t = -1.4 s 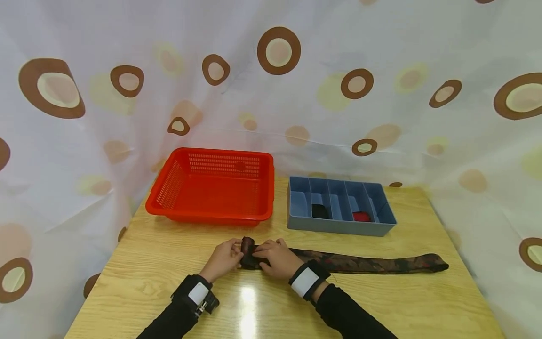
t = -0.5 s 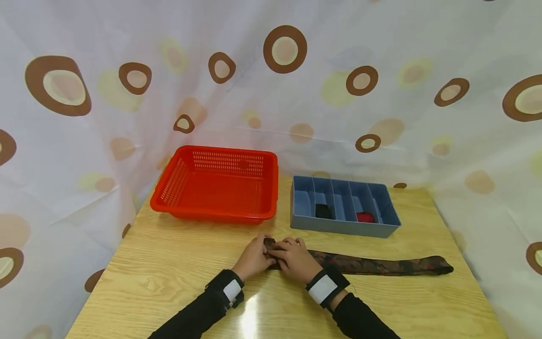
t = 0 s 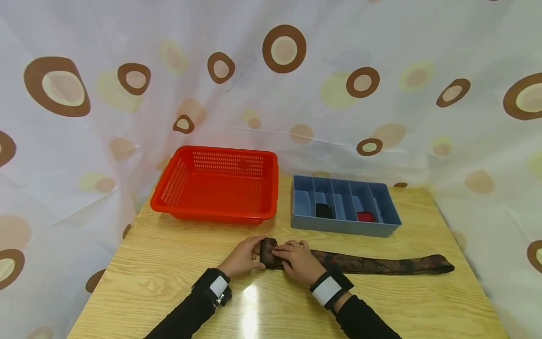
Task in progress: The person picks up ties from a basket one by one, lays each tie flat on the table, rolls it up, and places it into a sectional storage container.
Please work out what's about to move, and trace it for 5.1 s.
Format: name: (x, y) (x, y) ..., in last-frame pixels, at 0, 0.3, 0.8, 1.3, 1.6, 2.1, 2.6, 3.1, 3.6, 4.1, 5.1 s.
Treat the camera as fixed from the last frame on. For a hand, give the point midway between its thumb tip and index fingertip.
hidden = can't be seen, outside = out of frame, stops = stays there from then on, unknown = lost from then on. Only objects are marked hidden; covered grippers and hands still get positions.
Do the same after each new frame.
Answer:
dark brown patterned tie: (349, 264) (351, 264) (362, 266) (364, 265) (359, 264) (353, 265) (352, 266) (352, 267) (353, 267) (348, 270) (339, 266)
left hand: (273, 247) (280, 248) (297, 256) (308, 252) (301, 253) (296, 251) (298, 259) (306, 254) (303, 255) (308, 264) (300, 259)
right hand: (282, 254) (286, 255) (297, 259) (301, 258) (306, 258) (303, 260) (302, 261) (305, 261) (313, 263) (309, 267) (312, 270)

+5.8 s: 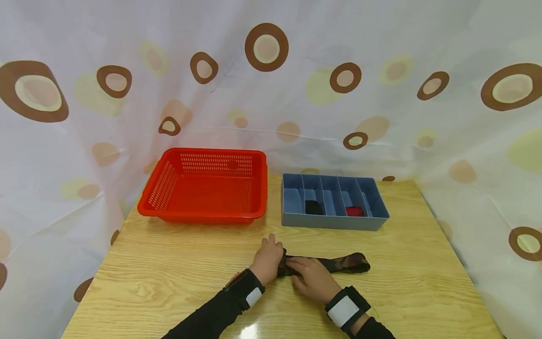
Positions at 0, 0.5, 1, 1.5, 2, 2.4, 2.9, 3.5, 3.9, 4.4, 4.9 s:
dark brown patterned tie: (324, 264) (326, 265) (286, 260) (289, 260) (288, 262) (290, 263) (289, 263) (290, 258) stops
left hand: (284, 253) (291, 256) (294, 256) (295, 257) (296, 259) (297, 259) (295, 252) (298, 254) (297, 252) (299, 256) (296, 250)

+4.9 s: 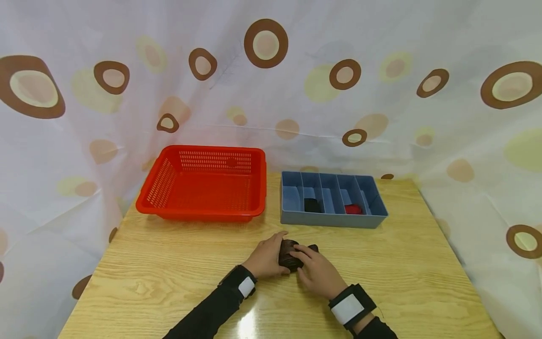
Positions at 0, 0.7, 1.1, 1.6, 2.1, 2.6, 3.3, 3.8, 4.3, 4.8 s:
dark brown patterned tie: (289, 255) (292, 252) (291, 253) (295, 247) (295, 248) (296, 249) (296, 246) (289, 244) (294, 248) (300, 247)
left hand: (295, 248) (298, 250) (299, 246) (292, 245) (298, 249) (300, 248) (300, 238) (295, 235) (300, 239) (304, 235)
right hand: (298, 257) (303, 254) (298, 251) (305, 248) (308, 251) (303, 243) (302, 245) (301, 237) (294, 244) (302, 246)

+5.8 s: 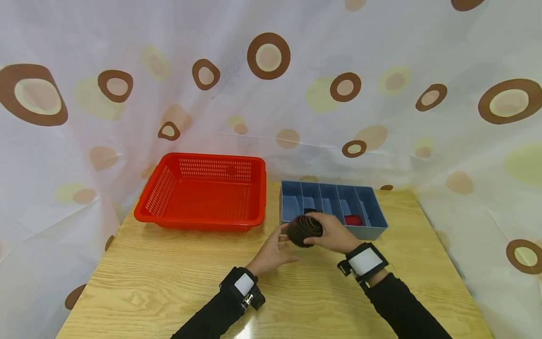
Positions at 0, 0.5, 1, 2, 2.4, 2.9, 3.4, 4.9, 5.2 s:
dark brown patterned tie: (303, 231) (287, 190) (286, 191) (315, 192) (326, 193) (326, 202) (329, 204) (327, 198) (331, 209)
right hand: (307, 225) (297, 190) (296, 192) unknown

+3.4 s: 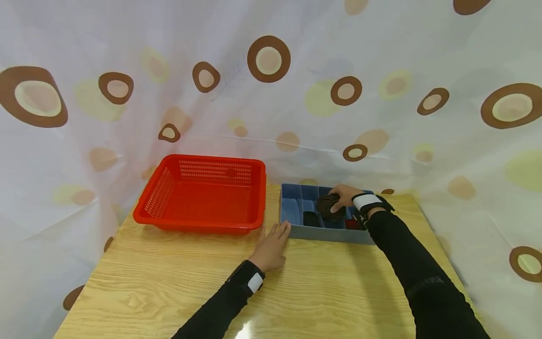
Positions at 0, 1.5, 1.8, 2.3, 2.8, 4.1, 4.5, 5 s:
dark brown patterned tie: (329, 207) (327, 201) (331, 212) (331, 213) hidden (314, 211) (329, 205) (326, 213)

